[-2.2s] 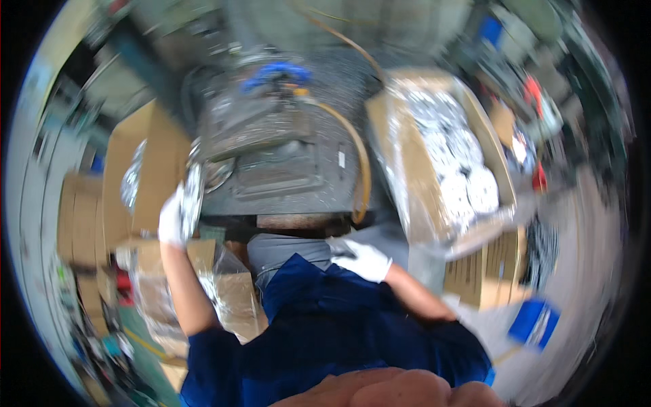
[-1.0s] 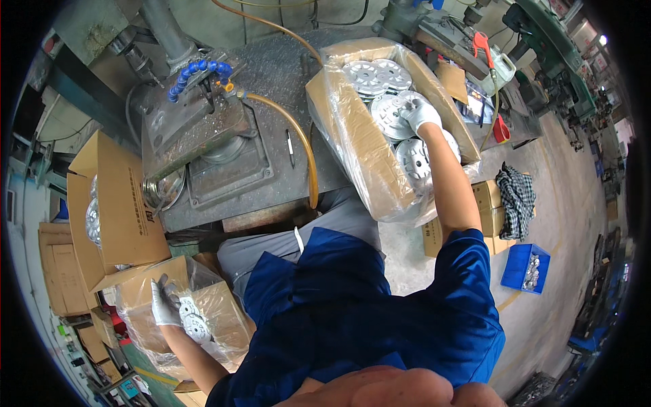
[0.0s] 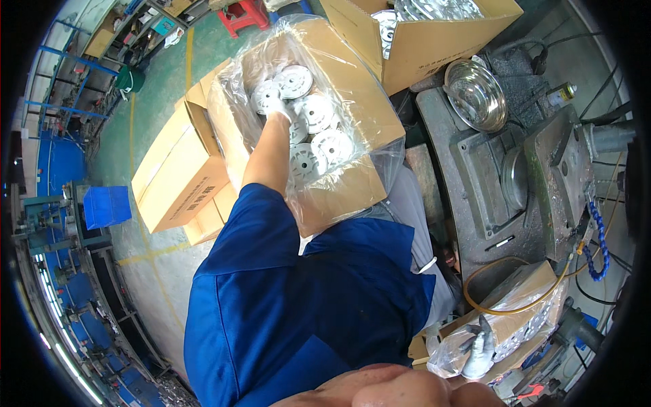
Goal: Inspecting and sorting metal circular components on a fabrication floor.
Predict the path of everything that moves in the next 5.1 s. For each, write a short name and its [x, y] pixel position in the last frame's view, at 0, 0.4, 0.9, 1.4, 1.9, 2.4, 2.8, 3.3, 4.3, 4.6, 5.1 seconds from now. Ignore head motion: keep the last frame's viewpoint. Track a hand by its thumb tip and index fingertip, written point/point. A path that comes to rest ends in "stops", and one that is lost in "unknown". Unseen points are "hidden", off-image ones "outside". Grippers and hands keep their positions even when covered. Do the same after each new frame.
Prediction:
round silver metal disc: [293, 81] [292, 81] [281, 91] [493, 225] [503, 234] [515, 199] [559, 129] [558, 137] [557, 135] stops
left hand: [277, 88]/[287, 90] [281, 77]/[286, 77] [267, 97]/[272, 97] [479, 222]/[471, 214] [513, 239]/[515, 194] [535, 204]/[529, 157] [575, 134]/[556, 95] [575, 141]/[552, 105] [575, 140]/[551, 99] stops
right hand: [482, 334]/[483, 319] [484, 336]/[483, 325] [475, 322]/[481, 309] [480, 248]/[511, 234] [499, 267]/[507, 251] [502, 247]/[503, 234] [443, 263]/[439, 254] [436, 265]/[433, 258] [439, 265]/[436, 259] [430, 253]/[425, 248] [433, 251]/[425, 246]

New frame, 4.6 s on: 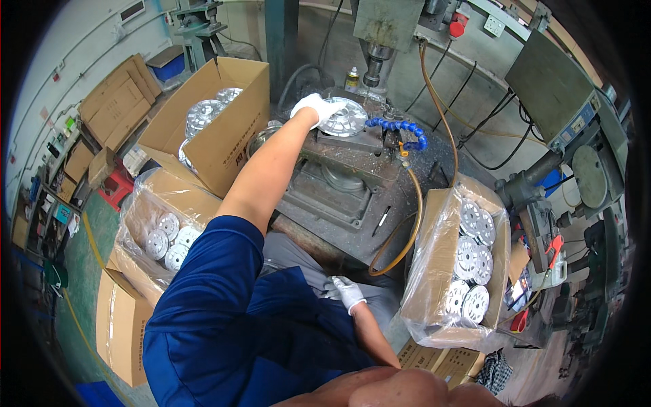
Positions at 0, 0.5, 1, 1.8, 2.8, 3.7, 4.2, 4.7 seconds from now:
round silver metal disc: [341, 117] [340, 118] [343, 118] [343, 117] [333, 111] [311, 260] [492, 273] [505, 275]
left hand: [344, 106]/[318, 102] [343, 107]/[318, 103] [345, 108]/[319, 105] [345, 107]/[320, 105] [325, 90]/[309, 95] [304, 222]/[317, 239] [292, 222]/[297, 234] [293, 222]/[296, 233]
right hand: [334, 278]/[329, 278] [339, 275]/[332, 277] [338, 276]/[332, 277] [340, 276]/[333, 278] [342, 274]/[335, 276] [338, 271]/[338, 257] [501, 285]/[503, 281] [511, 288]/[511, 284]

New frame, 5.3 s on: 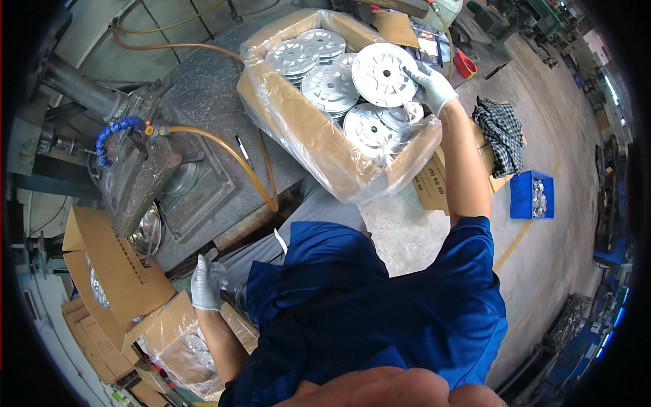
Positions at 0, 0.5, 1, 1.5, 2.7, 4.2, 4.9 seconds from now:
round silver metal disc: [384, 74] [376, 126] [368, 130] hidden hidden [377, 127] [377, 127]
round silver metal disc: hidden hidden hidden [258, 336] [247, 332] [152, 234] [120, 164]
left hand: [198, 258]/[214, 253] [204, 259]/[220, 255] [183, 278]/[196, 272] [206, 357]/[215, 354] [238, 338]/[238, 343] [140, 229]/[124, 231] [109, 157]/[109, 178]
right hand: [408, 70]/[402, 64] [386, 115]/[385, 100] [382, 121]/[386, 105] [324, 219]/[322, 207] [322, 213]/[321, 204] [229, 240]/[222, 232] [295, 227]/[294, 229]

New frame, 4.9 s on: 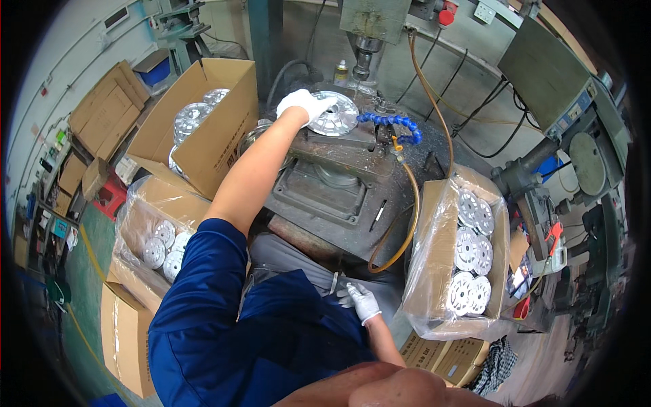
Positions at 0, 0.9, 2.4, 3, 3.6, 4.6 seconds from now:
round silver metal disc: [331, 113] [331, 114] [331, 116] [331, 113] [331, 113] [240, 222]
left hand: [336, 101]/[307, 103] [333, 101]/[305, 99] [331, 105]/[307, 106] [330, 101]/[306, 102] [332, 100]/[307, 101] [233, 222]/[241, 216]
right hand: [348, 286]/[343, 286] [346, 287]/[343, 286] [340, 283]/[335, 283] [340, 280]/[336, 280] [343, 278]/[337, 279] [356, 297]/[356, 287]

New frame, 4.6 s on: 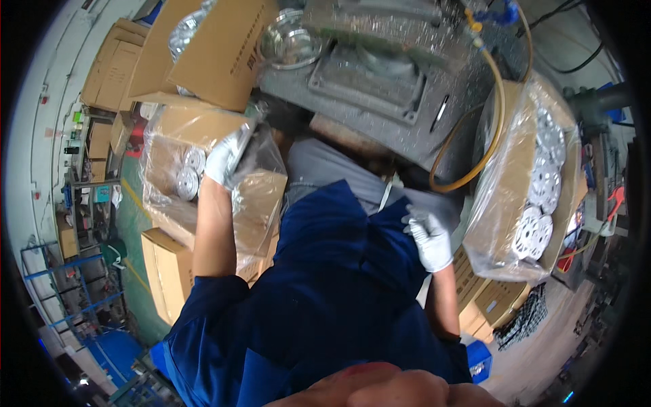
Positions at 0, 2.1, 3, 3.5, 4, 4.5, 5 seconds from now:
round silver metal disc: [242, 149] hidden hidden [555, 143] stops
round silver metal disc: hidden [206, 208] [173, 177] [198, 180] [362, 159] [329, 56] outside
left hand: [252, 140]/[262, 131] [179, 203]/[178, 194] [161, 185]/[162, 190] [182, 205]/[168, 198] [332, 191]/[304, 112] [329, 37]/[307, 25] outside
right hand: [407, 221]/[408, 209] [478, 226]/[471, 204] [439, 229]/[432, 212] [431, 287]/[410, 271] [384, 175]/[375, 159] [394, 177]/[379, 171] [403, 190]/[390, 187]

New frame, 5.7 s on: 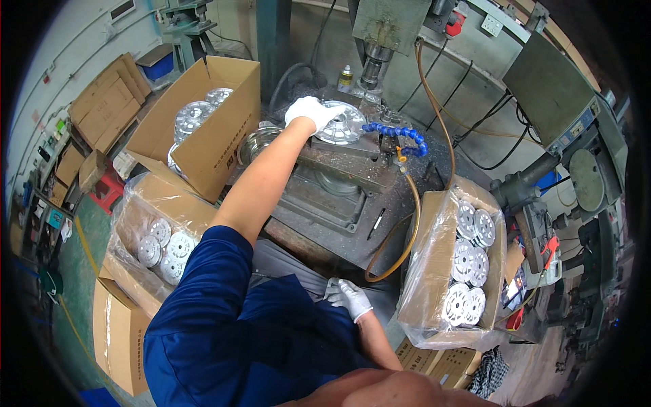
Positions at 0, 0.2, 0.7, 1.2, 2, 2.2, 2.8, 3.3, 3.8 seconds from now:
round silver metal disc: [339, 122] [338, 120] [338, 119] [336, 121] [337, 120] [337, 120] [336, 119] [328, 114] [254, 243]
left hand: [345, 110]/[316, 108] [344, 109]/[317, 107] [343, 109]/[318, 106] [341, 110]/[319, 108] [342, 110]/[318, 107] [341, 109]/[318, 107] [341, 108]/[314, 90] [312, 90]/[304, 91] [268, 221]/[279, 229]
right hand: [341, 282]/[332, 281] [340, 281]/[332, 280] [336, 277]/[323, 278] [335, 277]/[324, 278] [335, 277]/[323, 279] [334, 278]/[322, 279] [334, 276]/[323, 277] [337, 276]/[325, 277] [321, 290]/[334, 253]

